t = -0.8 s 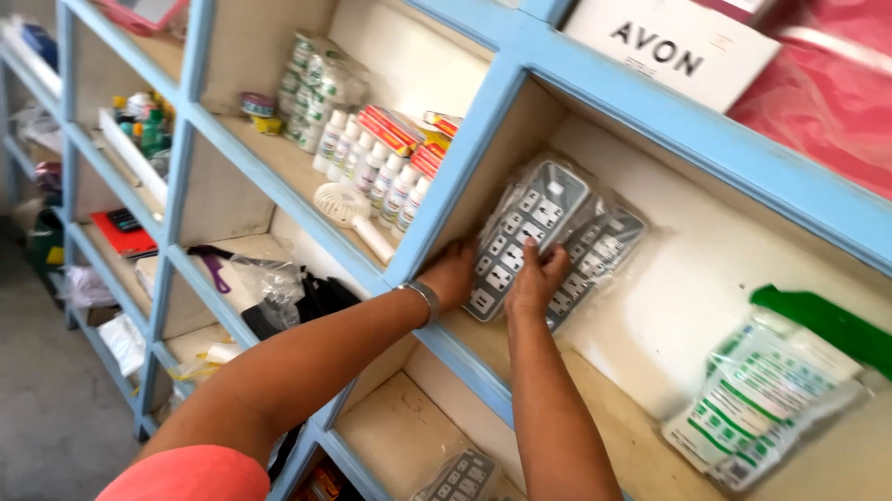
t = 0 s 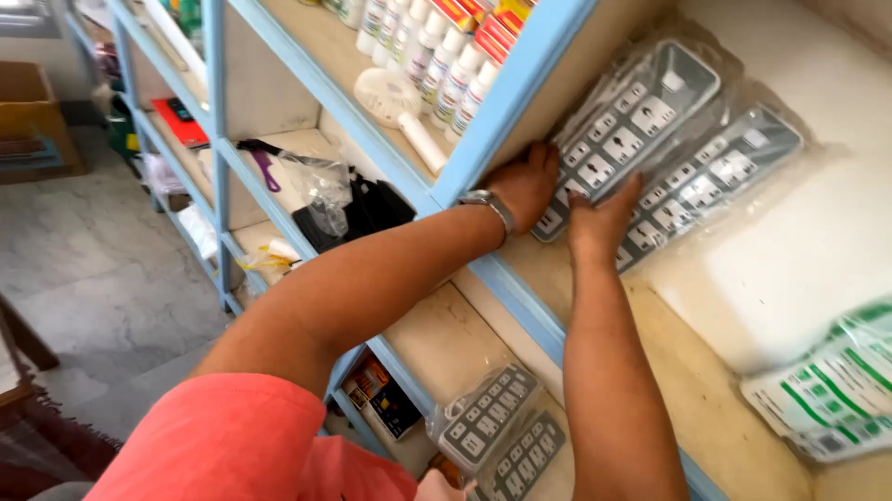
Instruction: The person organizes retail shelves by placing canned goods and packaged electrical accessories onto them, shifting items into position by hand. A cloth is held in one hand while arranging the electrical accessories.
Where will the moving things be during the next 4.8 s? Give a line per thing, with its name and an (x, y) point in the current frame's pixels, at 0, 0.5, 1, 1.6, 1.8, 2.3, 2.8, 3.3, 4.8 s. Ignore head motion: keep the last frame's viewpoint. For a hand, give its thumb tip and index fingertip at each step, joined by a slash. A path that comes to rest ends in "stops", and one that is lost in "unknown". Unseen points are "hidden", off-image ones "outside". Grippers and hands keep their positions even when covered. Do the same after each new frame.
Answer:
grey power strip in clear plastic wrap: (623, 136) (626, 141) (603, 198) (603, 198) (603, 198) (603, 198) (603, 198) (603, 198) hidden
green and white plastic package: (836, 390) (836, 390) (836, 390) (836, 390) (836, 390) outside (877, 261) (703, 126) (615, 110)
left hand: (542, 182)/(551, 148) (534, 199)/(566, 163) (540, 216)/(575, 178) (544, 221)/(556, 215) (543, 214)/(556, 209) (547, 194)/(560, 188) (542, 188)/(554, 185) (534, 190)/(537, 187) (531, 194)/(537, 183)
right hand: (571, 191)/(639, 168) (576, 190)/(649, 168) (568, 442)/(577, 423) outside (885, 477)/outside (858, 311)/outside (848, 275)/outside (675, 145)/(716, 130) (565, 185)/(584, 168)

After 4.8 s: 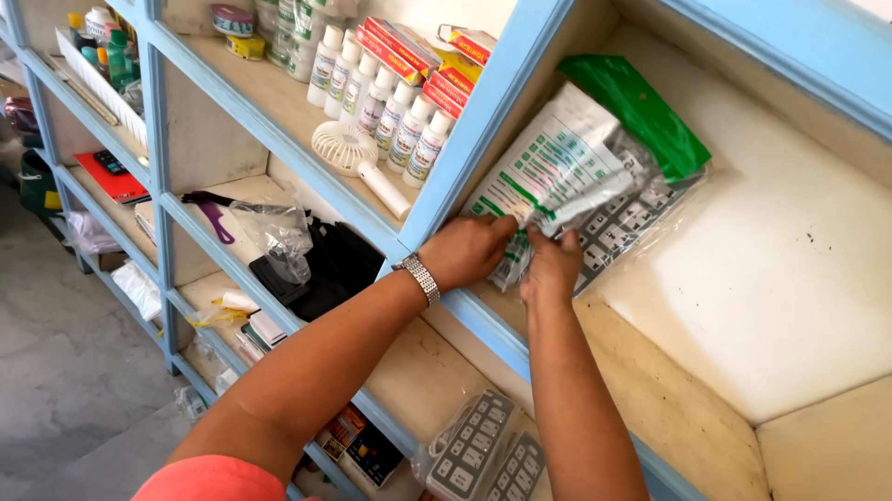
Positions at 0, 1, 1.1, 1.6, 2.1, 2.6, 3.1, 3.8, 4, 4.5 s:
green and white plastic package: (574, 164) (574, 191) (571, 191) (573, 248) stops
wrapped grey power strip with white cord: (517, 472) (517, 472) (517, 472) (517, 472) outside outside outside outside outside (858, 381)
left hand: (501, 245)/(505, 234) (503, 251)/(509, 245) (501, 252)/(509, 246) (473, 325)/(493, 318) (409, 452)/(422, 448) (405, 478)/(413, 475) outside outside/(485, 496) outside/(518, 481) (669, 338)/(687, 263)
right hand: (531, 231)/(546, 213) (584, 372)/(593, 366) (599, 394)/(604, 389) outside (525, 498)/(520, 499) outside outside outside outside (742, 385)/(792, 351)

